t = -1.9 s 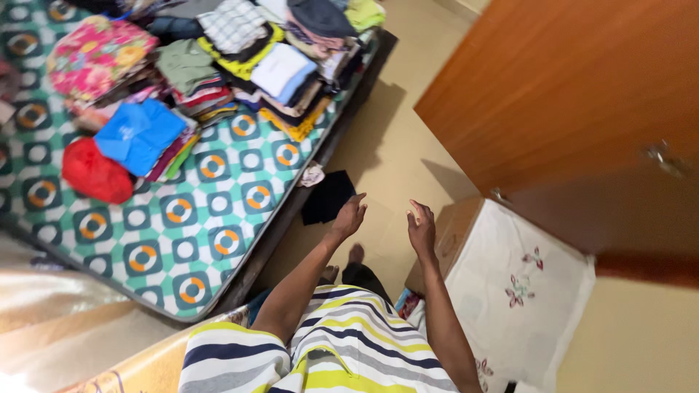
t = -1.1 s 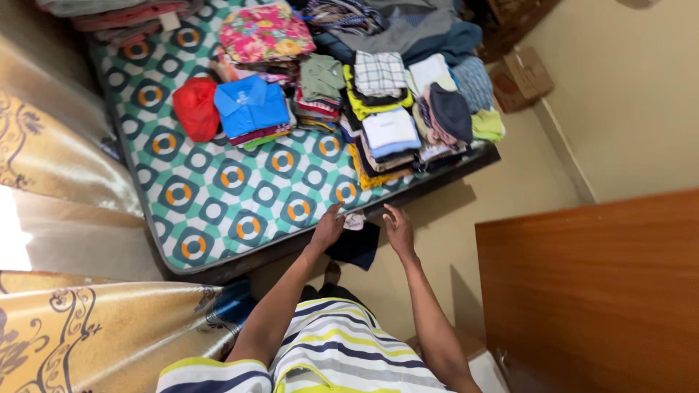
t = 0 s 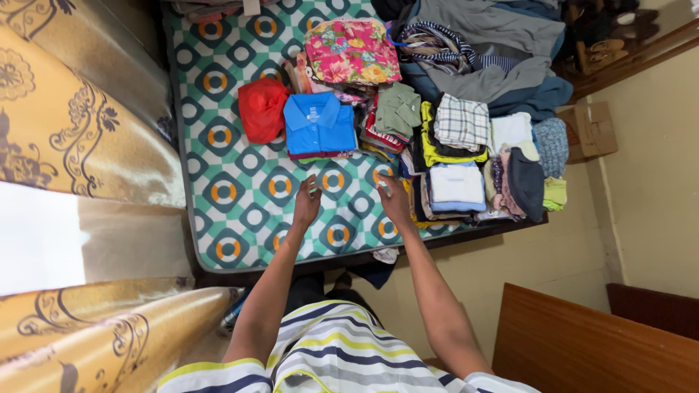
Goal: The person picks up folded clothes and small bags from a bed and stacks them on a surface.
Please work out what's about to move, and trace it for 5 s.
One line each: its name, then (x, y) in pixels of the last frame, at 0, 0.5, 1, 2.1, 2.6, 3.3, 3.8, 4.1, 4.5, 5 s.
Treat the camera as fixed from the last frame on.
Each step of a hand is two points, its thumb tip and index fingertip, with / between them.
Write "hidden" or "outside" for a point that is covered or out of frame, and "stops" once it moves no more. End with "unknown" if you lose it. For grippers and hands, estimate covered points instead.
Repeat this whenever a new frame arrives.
bright blue folded polo shirt: (320, 123) (320, 123) (321, 116) (322, 102) (341, 142) (366, 176) (355, 151) stops
navy folded printed T-shirt: hidden hidden hidden (338, 77) (338, 77) (338, 77) (338, 77) (338, 77) (322, 90) (330, 121)
left hand: (320, 188)/(313, 174) (297, 144)/(286, 143) (291, 131)/(282, 129) (300, 125)/(298, 116) (318, 175)/(319, 169) (339, 213)/(332, 202) (303, 175)/(298, 169) (292, 139)/(281, 139) (299, 131)/(291, 125) (316, 163)/(315, 149)
right hand: (376, 186)/(378, 173) (353, 153)/(358, 138) (349, 137)/(356, 127) (343, 140)/(347, 126) (356, 173)/(355, 168) (371, 210)/(376, 204) (369, 169)/(372, 163) (344, 137)/(350, 129) (343, 130)/(348, 126) (358, 157)/(359, 144)

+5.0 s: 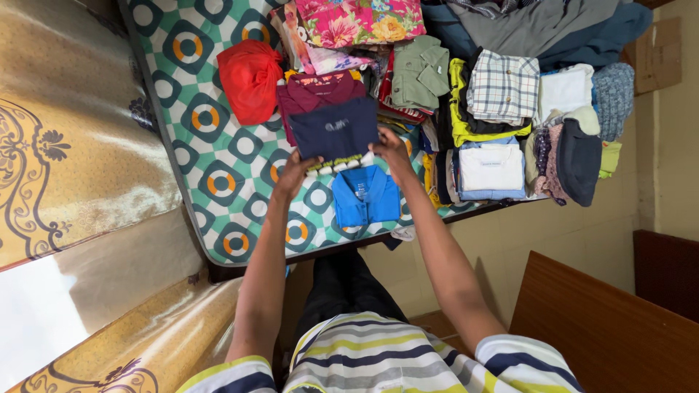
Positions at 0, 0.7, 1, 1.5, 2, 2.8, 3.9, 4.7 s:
navy folded printed T-shirt: (335, 134) (368, 194) stops
maroon folded polo shirt: (315, 93) (315, 93) (315, 93) (320, 105) (330, 119) (371, 191) (353, 148) (332, 103)
left hand: (320, 159)/(318, 140) (346, 199)/(337, 186) (302, 168)/(296, 153) (290, 122)/(281, 117) (309, 141)/(296, 118) (353, 210)/(333, 185) (331, 167)/(309, 142) (345, 200)/(329, 193)
right hand: (371, 146)/(372, 127) (390, 203)/(395, 189) (382, 165)/(386, 153) (354, 113)/(357, 109) (365, 131)/(363, 124) (395, 199)/(394, 190) (380, 160)/(382, 147) (392, 192)/(400, 184)

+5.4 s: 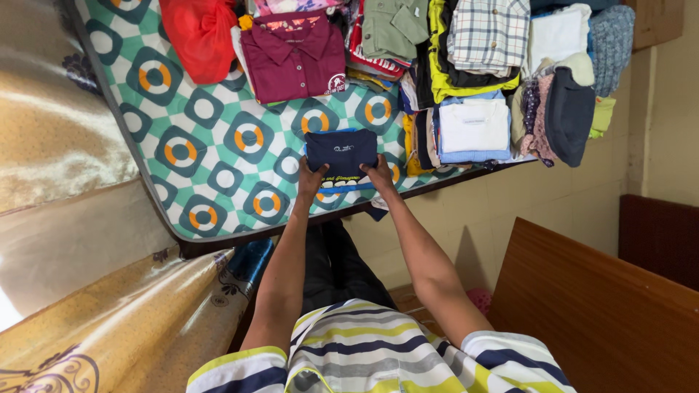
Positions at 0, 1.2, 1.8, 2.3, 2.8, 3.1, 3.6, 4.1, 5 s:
bright blue folded polo shirt: (345, 188) (345, 188) (345, 188) (338, 170) (357, 176) (412, 223) (476, 374) outside outside
navy folded printed T-shirt: (342, 156) (340, 171) (287, 156) (278, 150) (278, 150) (278, 150) (278, 150) (278, 150) hidden
left hand: (328, 164)/(310, 152) (324, 179)/(310, 180) (269, 166)/(265, 161) (300, 185)/(301, 184) (335, 180)/(328, 168) (372, 214)/(380, 196) (447, 316)/(448, 296) outside outside
right hand: (359, 163)/(369, 154) (359, 176)/(368, 175) (314, 172)/(321, 157) (362, 175)/(371, 165) (369, 184)/(372, 175) (409, 230)/(415, 221) (438, 355)/(453, 351) outside outside

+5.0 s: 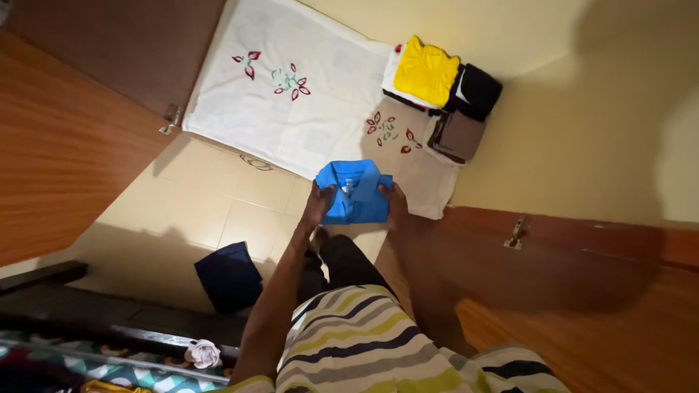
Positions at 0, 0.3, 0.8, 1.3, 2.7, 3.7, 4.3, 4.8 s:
bright blue folded polo shirt: (353, 192) (375, 180) (413, 134) (435, 102) (414, 112) (410, 116) (404, 121) (404, 121)
left hand: (333, 186)/(326, 177) (345, 182)/(339, 174) (372, 153)/(368, 146) (393, 122)/(388, 115) (395, 118)/(396, 105) (395, 126)/(389, 107) (363, 150)/(356, 141) (298, 200)/(290, 193)
right hand: (382, 187)/(380, 181) (397, 183)/(393, 178) (422, 151)/(419, 151) (441, 124)/(439, 126) (418, 126)/(423, 117) (420, 129)/(427, 112) (389, 137)/(386, 126) (318, 171)/(310, 166)

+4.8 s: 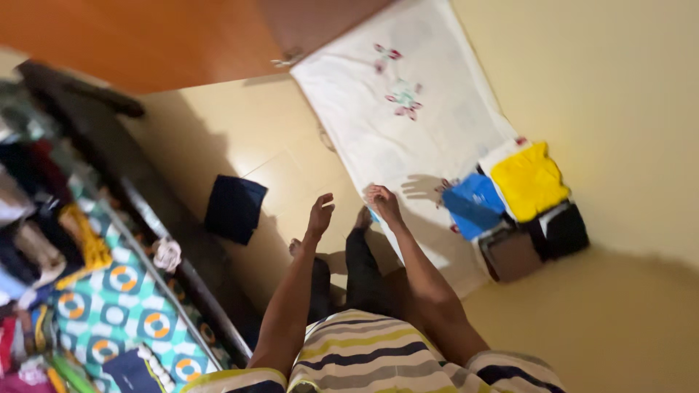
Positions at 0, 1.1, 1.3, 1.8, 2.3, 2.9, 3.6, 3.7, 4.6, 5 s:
navy folded printed T-shirt: (139, 372) (139, 372) (139, 372) (139, 372) (141, 374) (153, 365) (140, 354) (134, 346) (226, 238) (292, 223)
left hand: (333, 201)/(332, 190) (131, 330)/(123, 324) (121, 356)/(115, 351) outside outside outside (128, 391)/(123, 390) (121, 384)/(113, 382) (191, 263)/(190, 248) (256, 228)/(262, 217)
right hand: (369, 192)/(365, 183) (137, 286)/(132, 284) (109, 310)/(105, 309) (94, 363)/(92, 366) (108, 382)/(97, 381) (127, 372)/(123, 365) (117, 357)/(109, 352) (113, 348)/(105, 343) (240, 242)/(236, 222) (308, 236)/(312, 211)

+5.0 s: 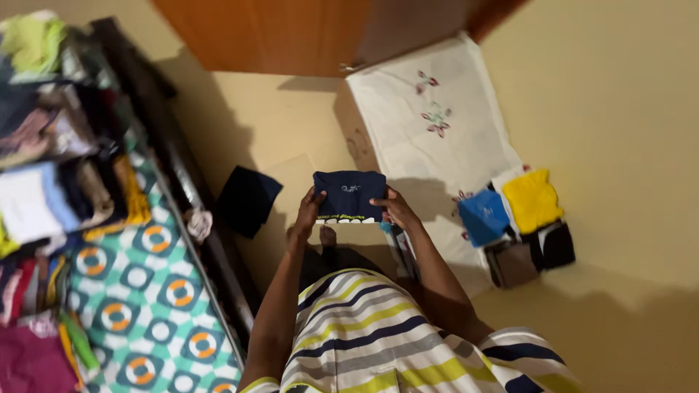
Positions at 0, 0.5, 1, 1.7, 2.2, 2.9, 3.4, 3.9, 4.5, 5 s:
navy folded printed T-shirt: (349, 196) (404, 205) (436, 230) (486, 231) (498, 222) (488, 221) (489, 215) stops
left hand: (324, 193)/(327, 185) (386, 188)/(389, 186) (418, 216)/(421, 206) (467, 215)/(474, 205) (483, 207)/(490, 196) (470, 209)/(483, 198) (466, 204)/(474, 194) (449, 184)/(446, 178) (368, 186)/(364, 180) (255, 235)/(252, 228)
right hand: (371, 205)/(372, 187) (425, 216)/(425, 210) (459, 242)/(455, 237) (506, 243)/(502, 240) (511, 232)/(505, 230) (495, 232)/(498, 233) (501, 227)/(503, 229) (492, 199)/(492, 197) (414, 181)/(414, 174) (301, 204)/(299, 194)

